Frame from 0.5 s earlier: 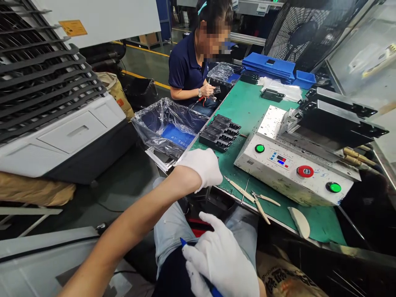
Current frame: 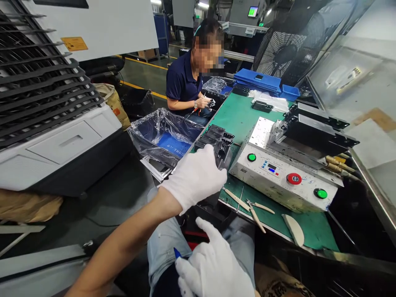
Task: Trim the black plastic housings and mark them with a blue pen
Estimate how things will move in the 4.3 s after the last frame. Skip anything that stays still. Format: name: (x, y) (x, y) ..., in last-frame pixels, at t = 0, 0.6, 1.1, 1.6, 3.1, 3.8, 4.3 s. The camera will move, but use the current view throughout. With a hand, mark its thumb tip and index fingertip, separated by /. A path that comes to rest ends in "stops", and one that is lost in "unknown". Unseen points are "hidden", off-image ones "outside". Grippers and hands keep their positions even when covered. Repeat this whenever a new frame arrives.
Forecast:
black plastic housing: (213, 175) (211, 164) (206, 161) (202, 155) (207, 205) (216, 215) (217, 212)
blue pen: (183, 264) (213, 255) (207, 245) (207, 241) (269, 200) (250, 195) (247, 200)
left hand: (221, 167)/(211, 160) (212, 156)/(199, 156) (207, 152)/(196, 154) (204, 150)/(192, 147) (211, 217)/(203, 198) (212, 233)/(214, 205) (214, 229)/(215, 202)
right hand: (181, 263)/(185, 267) (217, 251)/(218, 265) (209, 242)/(207, 249) (211, 239)/(212, 248) (263, 191)/(247, 193) (244, 189)/(234, 191) (239, 194)/(231, 199)

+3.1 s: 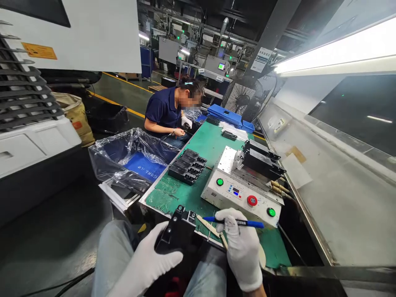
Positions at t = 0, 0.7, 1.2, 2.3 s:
black plastic housing: (178, 235) (187, 246) (188, 242) (187, 242)
blue pen: (234, 221) (219, 219) (216, 224) (207, 233)
left hand: (182, 250)/(174, 227) (182, 271)/(185, 234) (184, 265)/(186, 230) (190, 252)/(191, 233)
right hand: (228, 213)/(216, 216) (214, 213)/(205, 216) (209, 218)/(202, 225) (199, 231)/(194, 235)

